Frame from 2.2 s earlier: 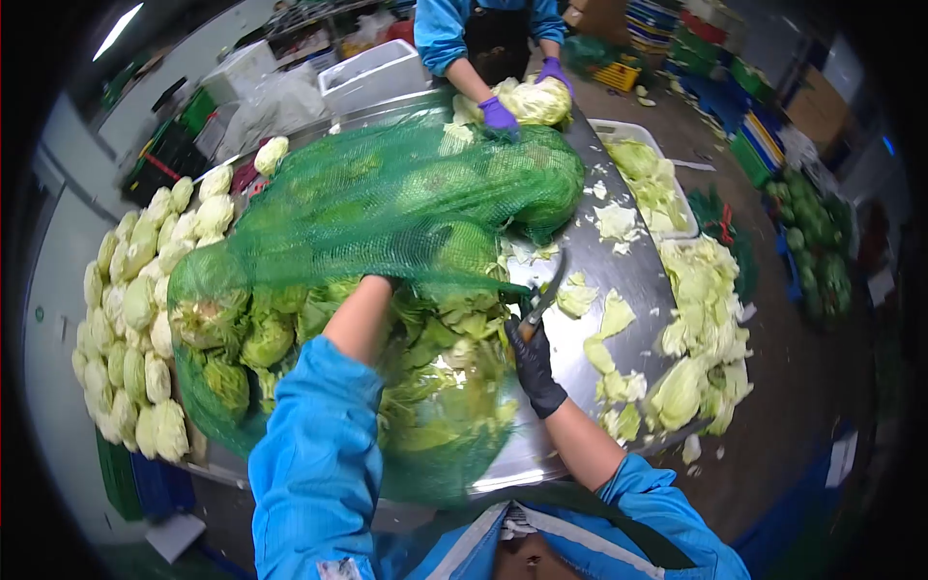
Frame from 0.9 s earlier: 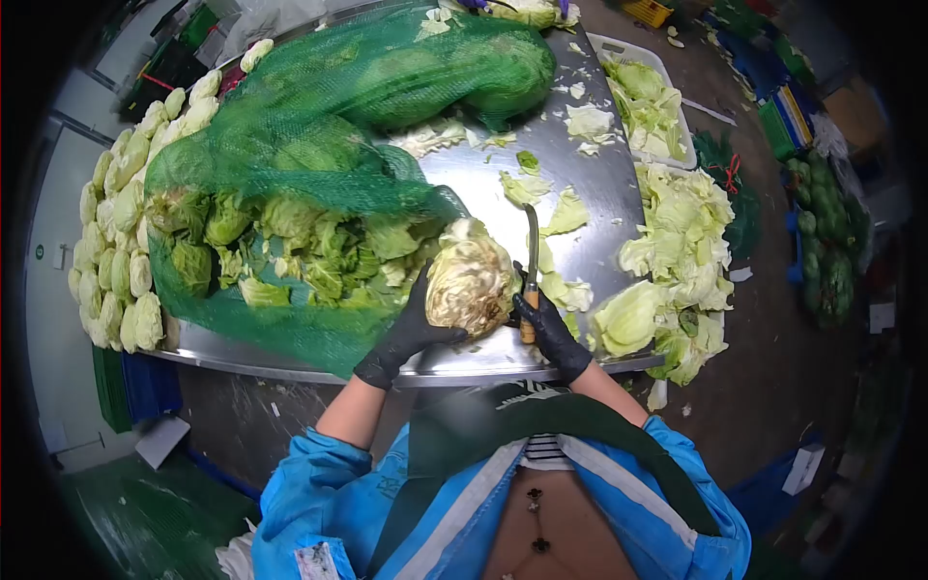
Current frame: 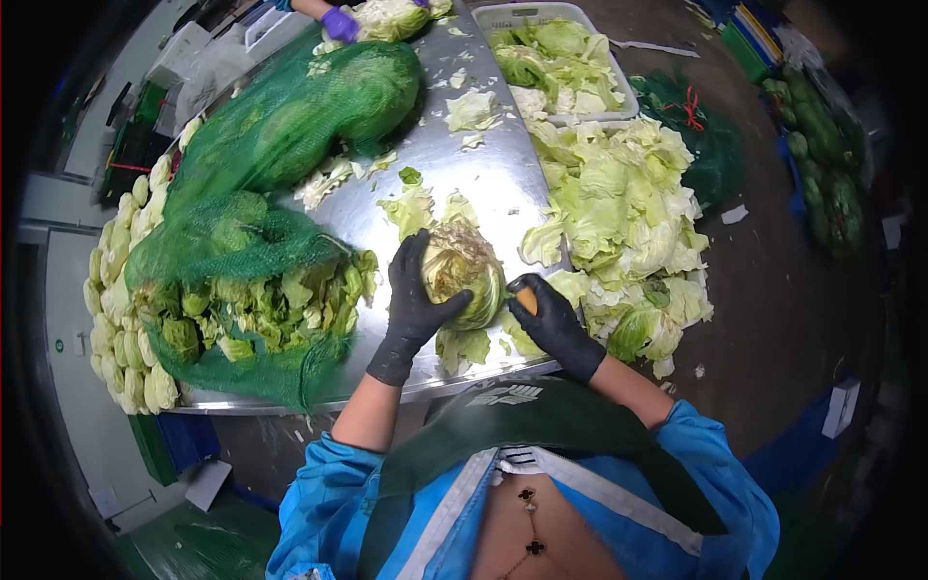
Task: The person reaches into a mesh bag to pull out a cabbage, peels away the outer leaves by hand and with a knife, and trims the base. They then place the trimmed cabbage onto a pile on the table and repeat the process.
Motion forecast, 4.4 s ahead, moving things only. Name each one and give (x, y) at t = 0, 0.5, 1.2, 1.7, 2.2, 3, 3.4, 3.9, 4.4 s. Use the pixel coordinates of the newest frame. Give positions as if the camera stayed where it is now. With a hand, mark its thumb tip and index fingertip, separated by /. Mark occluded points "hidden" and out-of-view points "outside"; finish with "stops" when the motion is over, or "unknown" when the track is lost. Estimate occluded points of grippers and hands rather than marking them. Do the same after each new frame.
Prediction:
curved knife with wooden handle: (519, 297) (518, 303) (549, 239) (494, 250) (474, 238) (484, 226) (481, 221) (477, 214) (486, 236)
pale cabbage with browned base: (463, 275) (470, 270) (419, 282) (441, 261) (452, 254) (458, 272) (386, 316) (436, 258) (454, 244)
left hand: (467, 297)/(421, 234) (476, 283)/(433, 225) (404, 309)/(368, 267) (438, 285)/(396, 225) (453, 264)/(405, 221) (464, 264)/(426, 218) (383, 341)/(344, 314) (426, 271)/(389, 229) (455, 251)/(411, 211)
right hand: (508, 303)/(516, 276) (518, 305)/(520, 293) (540, 249)/(539, 242) (494, 265)/(496, 234) (483, 250)/(498, 218) (477, 238)/(495, 230) (490, 222)/(506, 214) (465, 243)/(474, 217) (485, 240)/(502, 208)

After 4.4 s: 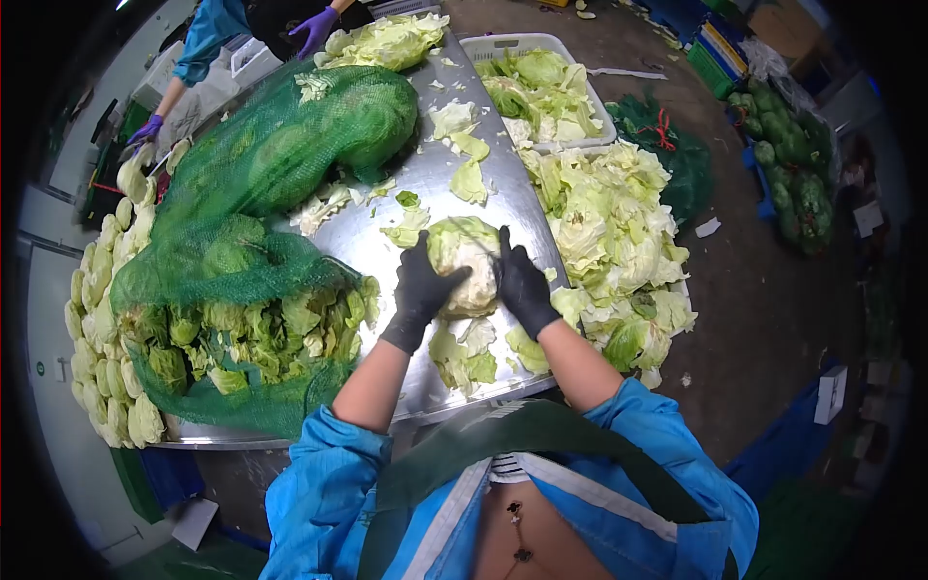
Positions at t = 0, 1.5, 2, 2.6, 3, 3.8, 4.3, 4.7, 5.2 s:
curved knife with wooden handle: (493, 257) hidden hidden hidden hidden hidden (541, 251) (544, 273) (549, 304)
pale cabbage with browned base: (463, 265) (521, 252) (525, 239) (475, 260) (527, 276) (507, 277) (521, 280) (492, 321) (519, 318)
left hand: (466, 271)/(420, 234) (529, 255)/(484, 194) (540, 255)/(498, 194) (450, 250)/(438, 239) (535, 294)/(500, 237) (508, 287)/(474, 237) (525, 290)/(490, 250) (483, 354)/(448, 312) (515, 333)/(503, 298)
right hand: (492, 260)/(507, 229) (548, 278)/(566, 250) (558, 257)/(566, 244) (596, 218)/(627, 205) (528, 267)/(544, 234) (549, 262)/(561, 235) (542, 256)/(552, 247) (543, 250)/(560, 235) (525, 339)/(533, 285)

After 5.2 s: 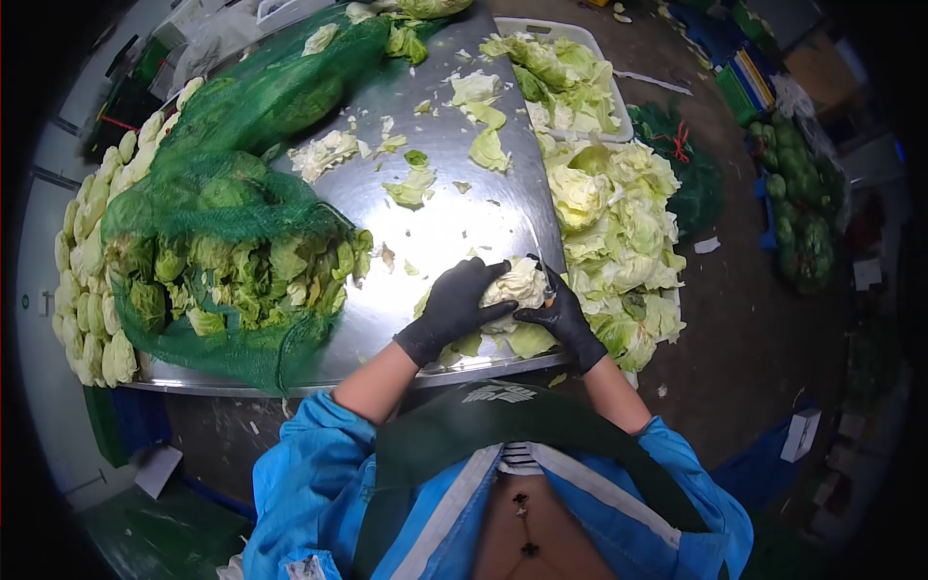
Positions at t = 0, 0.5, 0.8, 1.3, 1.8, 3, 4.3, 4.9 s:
curved knife with wooden handle: (545, 283) (555, 277) (558, 290) (560, 297) (569, 306) (555, 285) (562, 247) (579, 244)
pale cabbage with browned base: (513, 291) (500, 313) (509, 315) (521, 297) (534, 299) (532, 362) (577, 341) (552, 319)
left hand: (508, 305)/(500, 268) (476, 274)/(478, 272) (489, 283)/(482, 279) (460, 257)/(448, 250) (527, 308)/(505, 255) (521, 318)/(539, 301) (560, 376)/(603, 309) (493, 254)/(502, 236)
right hand: (516, 314)/(532, 261) (523, 312)/(535, 279) (524, 316)/(541, 279) (535, 308)/(554, 276) (554, 321)/(552, 299) (580, 353)/(534, 310) (539, 328)/(534, 285) (581, 294)/(552, 281)

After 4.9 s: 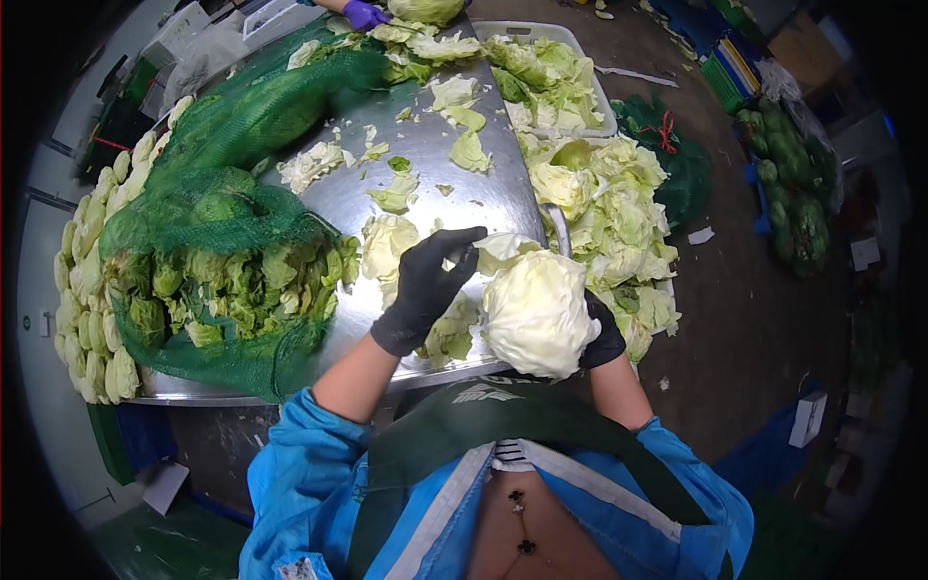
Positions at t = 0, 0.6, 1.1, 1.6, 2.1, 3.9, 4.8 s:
curved knife with wooden handle: (560, 236) (579, 284) (481, 254) (495, 334) (455, 378) (449, 301) (397, 409)
pale cabbage with browned base: (536, 313) (500, 335) (445, 286) (458, 346) (410, 367) (424, 359) (408, 385)
left hand: (469, 250)/(476, 231) (426, 311)/(485, 312) (437, 312)/(416, 216) (455, 361)/(441, 284) (391, 360)/(433, 307) (369, 328)/(405, 297) (432, 369)/(424, 332)
right hand: (564, 287)/(535, 275) (530, 359)/(533, 286) (470, 333)/(487, 248) (503, 350)/(494, 325) (494, 384)/(473, 328) (448, 397)/(436, 324) (433, 413)/(413, 339)

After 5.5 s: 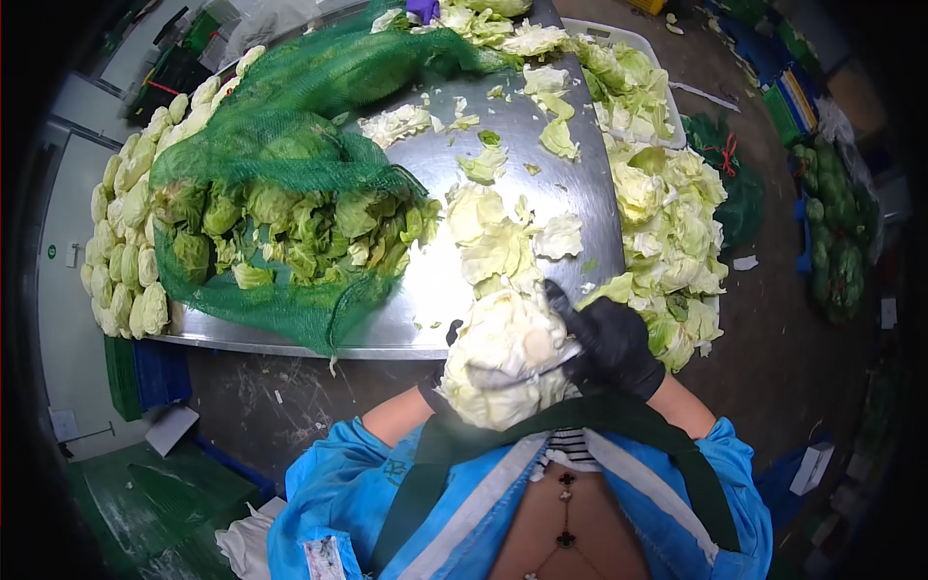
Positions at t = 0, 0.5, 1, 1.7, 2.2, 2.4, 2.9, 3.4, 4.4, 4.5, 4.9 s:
curved knife with wooden handle: (536, 368) (519, 310) (453, 263) (455, 352) (360, 302) (332, 286) (282, 255) (204, 276) (181, 283) (190, 283) (264, 274)
pale cabbage with browned base: (505, 358) (493, 342) (460, 312) (432, 264) (438, 175) (445, 170) (312, 235) (148, 283) (151, 306) stops
green mesh bag: (278, 229) (278, 229) (278, 229) (278, 229) (278, 229) (278, 229) (278, 229) (278, 229) (217, 231) (215, 233) (242, 229)
left hand: (511, 359)/(524, 325) (495, 329)/(518, 301) (452, 303)/(460, 275) (384, 328)/(399, 287) (388, 237)/(380, 219) (352, 278)/(364, 258) (220, 271)/(249, 245) (121, 307)/(126, 290) (158, 258)/(161, 249) (158, 238)/(160, 231) (241, 202)/(256, 203)
right hand: (588, 327)/(588, 275) (532, 327)/(532, 287) (457, 302)/(462, 269) (447, 345)/(431, 326) (418, 192)/(441, 154) (417, 190)/(435, 159) (268, 260)/(278, 250) (199, 288)/(206, 290) (175, 297)/(178, 297) (182, 295)/(187, 290) (248, 277)/(259, 265)

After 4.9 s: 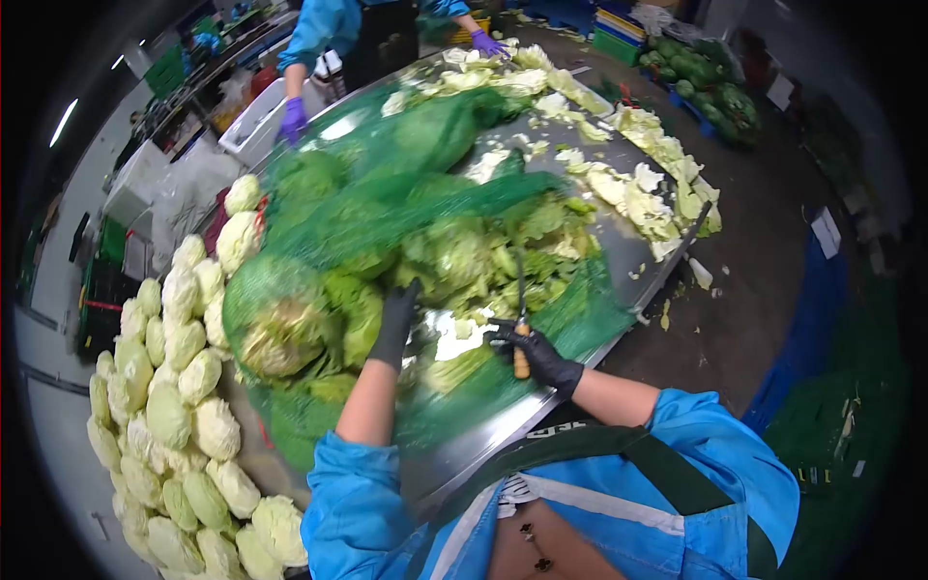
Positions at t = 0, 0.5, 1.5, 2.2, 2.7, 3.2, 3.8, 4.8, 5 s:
curved knife with wooden handle: (521, 316) (562, 214) (615, 269) (664, 146) (677, 170) (645, 152) (637, 156) (664, 157) (680, 137)
large leafy green cabbage: (452, 258) (435, 266) (536, 296) (644, 174) (649, 162) (640, 150) (632, 149) (622, 195) (641, 181)
green mesh bag: (420, 319) (435, 293) (429, 316) stops
left hand: (417, 279)/(414, 287) (402, 212)/(391, 206) (506, 317)/(494, 301) (638, 151)/(619, 140) (669, 164)/(640, 130) (651, 137)/(619, 112) (637, 128)/(607, 109) (622, 186)/(591, 163) (639, 167)/(616, 139)
right hand: (503, 333)/(494, 323) (554, 225)/(543, 217) (595, 252)/(581, 251) (663, 162)/(661, 158) (680, 173)/(671, 163) (660, 161)/(652, 157) (651, 164)/(645, 163) (668, 170)/(668, 175) (679, 150)/(678, 152)

